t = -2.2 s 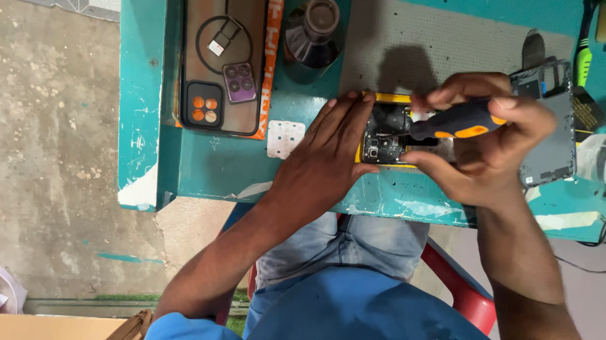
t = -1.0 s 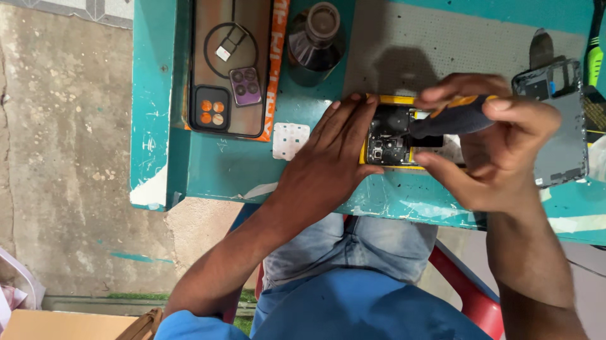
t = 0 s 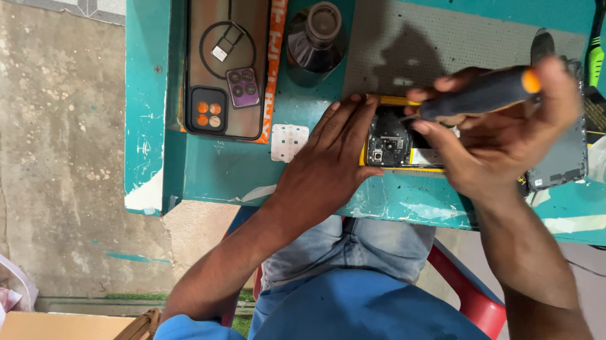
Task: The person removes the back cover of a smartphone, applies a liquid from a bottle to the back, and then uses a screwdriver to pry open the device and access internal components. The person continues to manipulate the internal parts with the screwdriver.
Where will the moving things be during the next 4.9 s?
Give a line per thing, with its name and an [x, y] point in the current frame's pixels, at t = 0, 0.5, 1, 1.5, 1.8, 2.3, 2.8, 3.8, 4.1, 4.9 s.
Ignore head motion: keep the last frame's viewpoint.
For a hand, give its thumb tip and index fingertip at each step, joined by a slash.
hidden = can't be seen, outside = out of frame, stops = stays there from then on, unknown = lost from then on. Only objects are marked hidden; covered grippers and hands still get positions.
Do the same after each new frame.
black and orange screwdriver: [464, 100] [466, 93] [465, 91] [484, 87] [463, 104] [445, 116] [431, 138] [424, 145] [428, 136] [433, 130]
left hand: [384, 180]/[367, 103] [383, 181]/[342, 90] [381, 177]/[345, 89] [381, 171]/[344, 84] [382, 170]/[347, 84] [380, 173]/[349, 88] [381, 177]/[347, 88] [381, 186]/[344, 92] stops
right hand: [421, 124]/[540, 75] [423, 111]/[537, 76] [421, 111]/[536, 68] [428, 113]/[561, 67] [409, 131]/[522, 88] [400, 129]/[500, 94] [393, 151]/[455, 119] [396, 159]/[453, 141] [409, 143]/[452, 110] [401, 159]/[469, 114]

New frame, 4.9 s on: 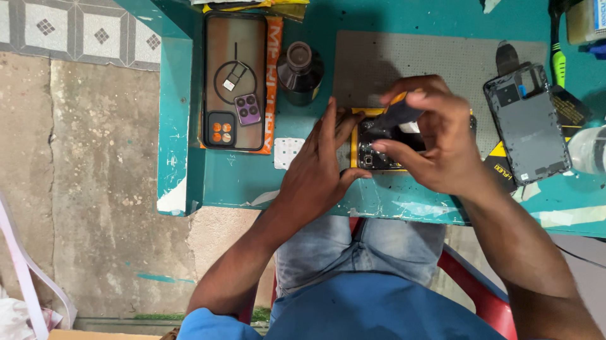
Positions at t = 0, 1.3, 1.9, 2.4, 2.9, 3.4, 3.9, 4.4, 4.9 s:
black and orange screwdriver: [393, 116] [396, 113] [395, 114] [397, 109] [390, 114] [340, 129] [256, 188] [361, 183] [483, 176]
left hand: [372, 178]/[327, 100] [371, 177]/[330, 103] [371, 178]/[330, 104] [371, 177]/[331, 105] [371, 178]/[333, 104] [371, 178]/[337, 112] [361, 170]/[357, 122] [379, 175]/[369, 120] [378, 178]/[361, 116]
right hand: [379, 148]/[414, 98] [380, 148]/[413, 97] [386, 139]/[408, 98] [375, 136]/[427, 81] [383, 144]/[400, 100] [378, 138]/[398, 87] [327, 183]/[308, 157] [263, 198]/[256, 188] [504, 175]/[531, 126]

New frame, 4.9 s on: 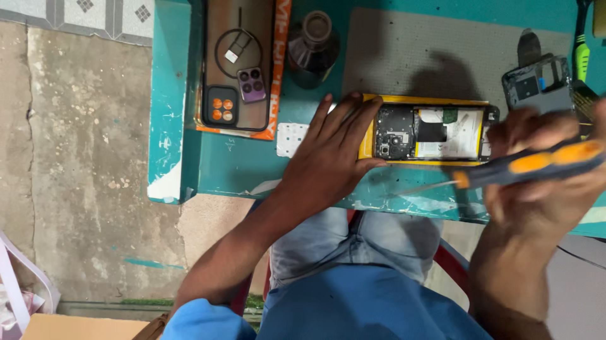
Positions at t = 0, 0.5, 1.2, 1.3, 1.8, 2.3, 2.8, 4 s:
black and orange screwdriver: [502, 171] [460, 69] [435, 105] [434, 106] [431, 109] [432, 111] [426, 112] [424, 93]
right hand: [526, 170]/[557, 120] [446, 84]/[539, 12] [411, 118]/[489, 86] [410, 120]/[488, 89] [408, 124]/[483, 100] [408, 122]/[483, 98] [414, 117]/[470, 93] [401, 121]/[461, 61]

